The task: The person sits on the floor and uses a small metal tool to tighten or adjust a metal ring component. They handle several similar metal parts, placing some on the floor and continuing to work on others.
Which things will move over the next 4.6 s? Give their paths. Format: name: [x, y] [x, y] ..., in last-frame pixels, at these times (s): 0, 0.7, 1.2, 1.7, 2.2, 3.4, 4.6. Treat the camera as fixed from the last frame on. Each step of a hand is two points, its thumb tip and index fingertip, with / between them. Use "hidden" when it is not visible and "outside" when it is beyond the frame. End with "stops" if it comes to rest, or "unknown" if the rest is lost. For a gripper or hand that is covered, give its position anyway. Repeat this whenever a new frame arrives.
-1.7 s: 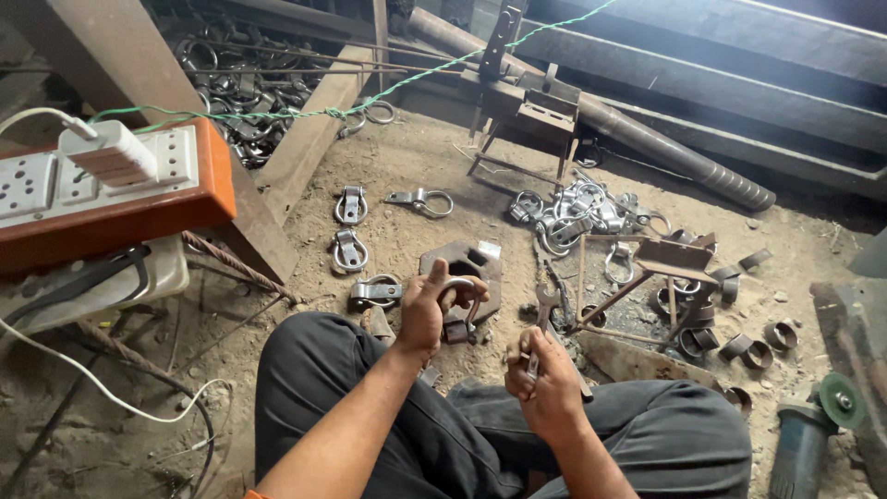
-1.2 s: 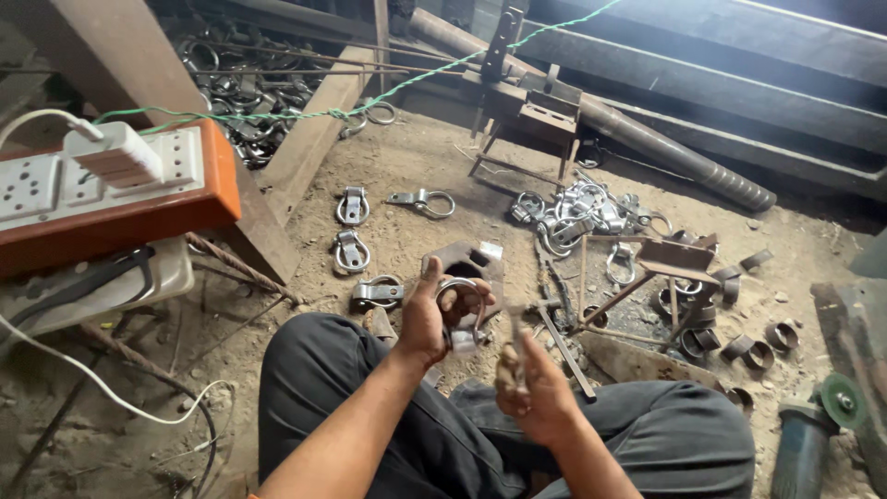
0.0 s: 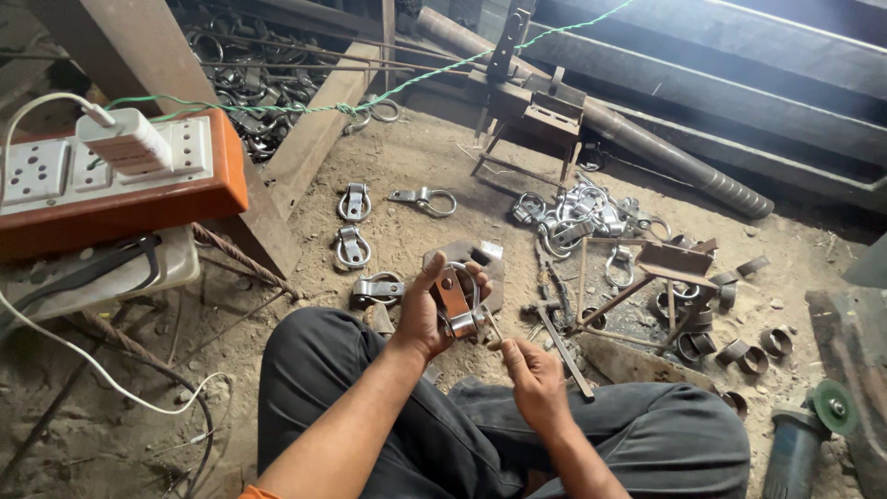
open-ended steel wrench: [496, 333] [491, 339] [496, 343] [547, 322] hidden hidden [564, 355]
steel ring shackle with strap: [457, 299] [455, 299] [463, 304] [475, 313] [479, 305] hidden [469, 302]
left hand: [435, 251]/[467, 263] [441, 259]/[463, 266] [435, 251]/[479, 277] [494, 309]/[481, 327] [480, 295]/[501, 300] unknown
right hand: [506, 343]/[492, 348] [497, 347]/[486, 355] [511, 342]/[495, 370] [564, 315]/[543, 344] [536, 329]/[503, 340] [484, 344]/[483, 344] [584, 327]/[562, 343]

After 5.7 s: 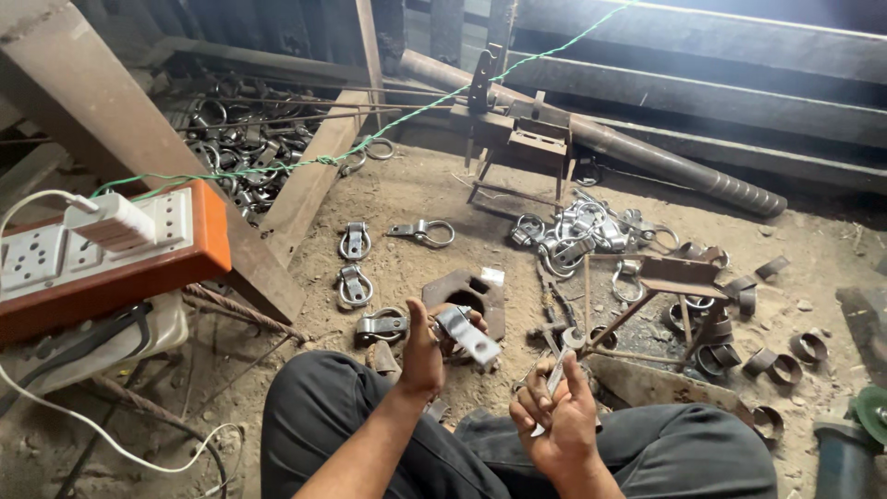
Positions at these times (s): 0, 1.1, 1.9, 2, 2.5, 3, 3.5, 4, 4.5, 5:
open-ended steel wrench: [557, 374] [580, 380] [593, 390] [585, 385] [537, 379] [539, 382] [520, 377] [536, 363] [484, 363] [479, 377]
steel ring shackle with strap: [463, 334] [523, 318] hidden hidden hidden hidden hidden hidden hidden hidden
steel ring shackle with strap: [381, 327] [381, 327] [381, 327] [381, 327] [381, 327] [387, 325] [502, 347] [504, 344] [442, 333] [435, 330]
left hand: [408, 299]/[472, 314] [523, 340]/[517, 332] [375, 288]/[367, 292] [366, 296]/[357, 293] [366, 324]/[371, 313] [376, 324]/[373, 313] [489, 344]/[486, 343] [458, 317]/[474, 333] [417, 293]/[433, 333] [434, 300]/[434, 332]
right hand: [576, 354]/[546, 370] [591, 367]/[564, 369] [604, 365]/[582, 374] [594, 360]/[573, 370] [545, 352]/[526, 361] [541, 358]/[522, 367] [485, 394]/[509, 361] [519, 363]/[516, 365] [495, 366]/[482, 367] [479, 381]/[462, 379]

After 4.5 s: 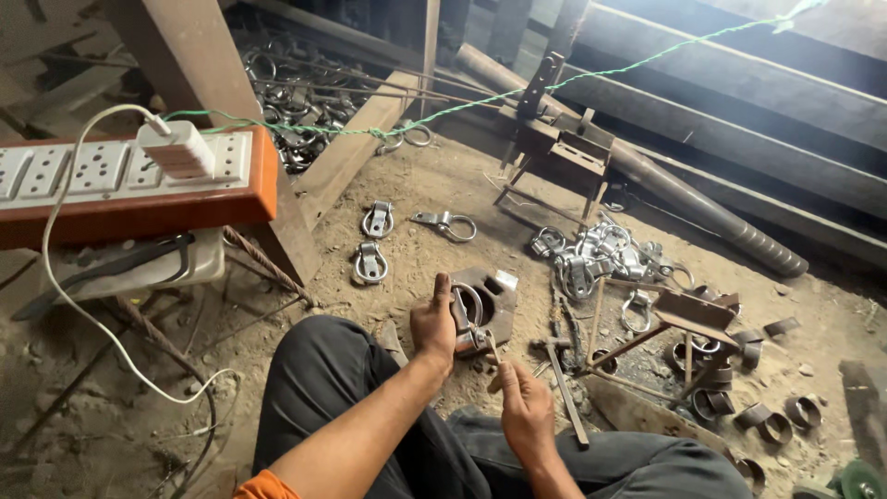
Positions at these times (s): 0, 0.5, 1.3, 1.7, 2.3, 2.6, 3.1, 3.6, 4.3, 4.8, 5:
open-ended steel wrench: [496, 358] [489, 370] [502, 372] [483, 366] [494, 358] [497, 358] [492, 352] [489, 358] [487, 363] [484, 369] [483, 371]
steel ring shackle with strap: [468, 319] [470, 314] [477, 334] [464, 322] [488, 315] [487, 320] [471, 310] [502, 316] [477, 324] stops
left hand: [443, 277]/[449, 319] [465, 286]/[456, 317] [474, 278]/[488, 308] [450, 276]/[446, 314] [467, 275]/[461, 312] [463, 274]/[473, 302] [438, 265]/[443, 300] [505, 313]/[482, 322] [454, 276]/[462, 301] [434, 281]/[446, 316] [437, 282]/[448, 316]
right hand: [507, 363]/[492, 361] [489, 374]/[472, 369] [498, 370]/[501, 359] [493, 376]/[480, 386] [498, 369]/[487, 379] [495, 358]/[500, 365] [496, 358]/[489, 367] [493, 365]/[476, 389] [485, 366]/[493, 381] [487, 381]/[481, 396] [487, 380]/[478, 400]

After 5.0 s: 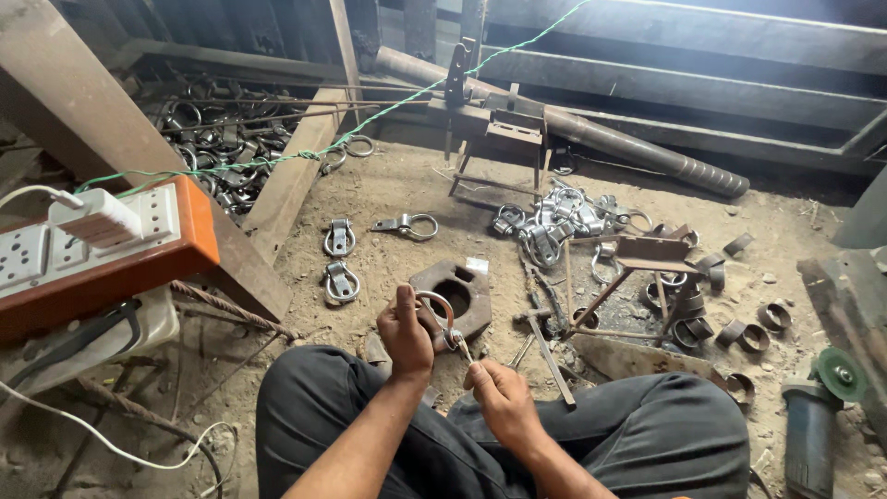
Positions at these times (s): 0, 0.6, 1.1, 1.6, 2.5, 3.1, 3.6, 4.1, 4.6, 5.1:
open-ended steel wrench: [468, 359] [474, 351] [479, 344] [484, 338] [490, 376] [475, 354] [478, 360] [469, 352] stops
steel ring shackle with strap: [438, 322] [455, 307] [453, 315] [435, 312] [474, 323] [464, 314] [453, 334] [443, 318] [450, 311] [452, 328]
left hand: [401, 287]/[420, 316] [451, 283]/[438, 309] [431, 272]/[448, 298] [406, 273]/[421, 298] [502, 326]/[463, 325] [460, 293]/[447, 317] [438, 286]/[456, 310] [412, 277]/[424, 312] [443, 287]/[427, 314] [438, 281]/[454, 304]
right hand: [474, 366]/[471, 388] [480, 356]/[472, 383] [478, 346]/[487, 364] [485, 340]/[487, 361] [487, 352]/[485, 382] [478, 361]/[483, 389] [470, 364]/[494, 372] [471, 356]/[481, 384] [474, 355]/[479, 387] [468, 354]/[487, 367]

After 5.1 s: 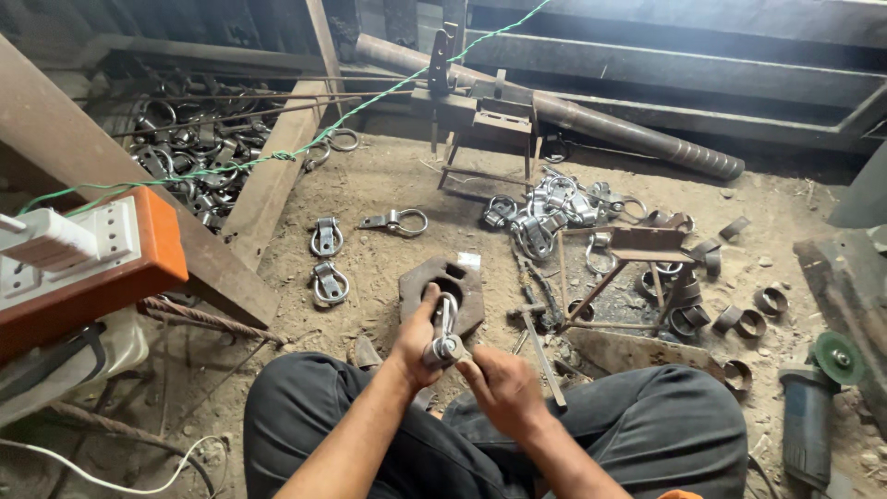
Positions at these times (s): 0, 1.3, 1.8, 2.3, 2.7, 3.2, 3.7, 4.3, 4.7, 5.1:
open-ended steel wrench: [467, 359] [497, 341] stops
left hand: [429, 283]/[447, 306] [436, 287]/[442, 323] [436, 289]/[440, 324] [432, 288]/[440, 326] [432, 288]/[440, 322] [435, 287]/[442, 322] [434, 287]/[443, 321] [437, 287]/[440, 326] stops
right hand: [461, 361]/[482, 373] [468, 357]/[471, 351] stops

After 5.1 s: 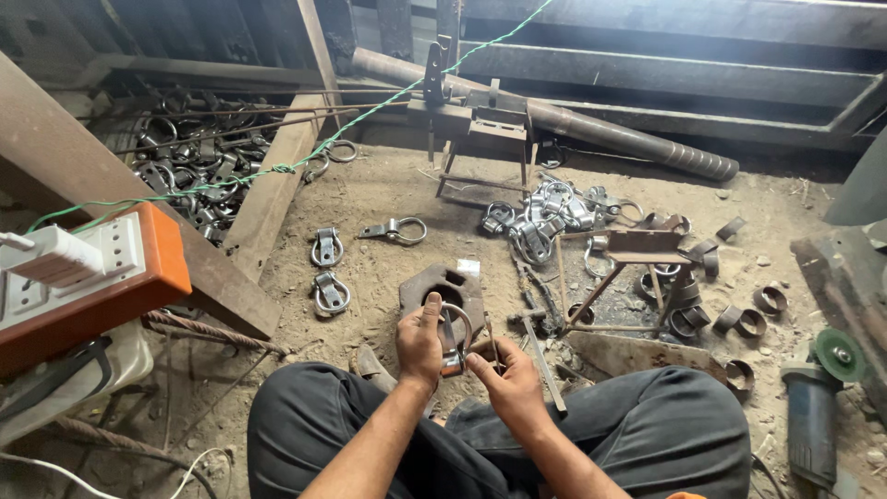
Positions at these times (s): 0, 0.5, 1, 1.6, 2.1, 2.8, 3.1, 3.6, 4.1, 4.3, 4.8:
open-ended steel wrench: [493, 347] [494, 343] [497, 341] [486, 356] [477, 365] [478, 370] [477, 368] [515, 344] [499, 337] [518, 328] [552, 323]
steel ring shackle with strap: [455, 340] [454, 339] [454, 338] [444, 331] [438, 333] [444, 335] [443, 335] [449, 334] [480, 367] [492, 356] [515, 345]
left hand: [432, 296]/[436, 335] [431, 295]/[440, 331] [431, 295]/[438, 332] [415, 290]/[431, 326] [407, 292]/[429, 317] [418, 292]/[436, 318] [414, 292]/[432, 320] [427, 295]/[444, 314] [489, 328]/[492, 342] [497, 344]/[500, 334] [489, 364]/[493, 354]
right hand: [469, 358]/[469, 356] [467, 362]/[471, 350] [473, 363]/[474, 350] [481, 366]/[468, 348] [484, 367]/[473, 370] [482, 376]/[482, 378] [482, 373]/[481, 385] [482, 355]/[484, 344] [480, 356]/[477, 356] [502, 340]/[492, 340] [529, 325]/[517, 332]

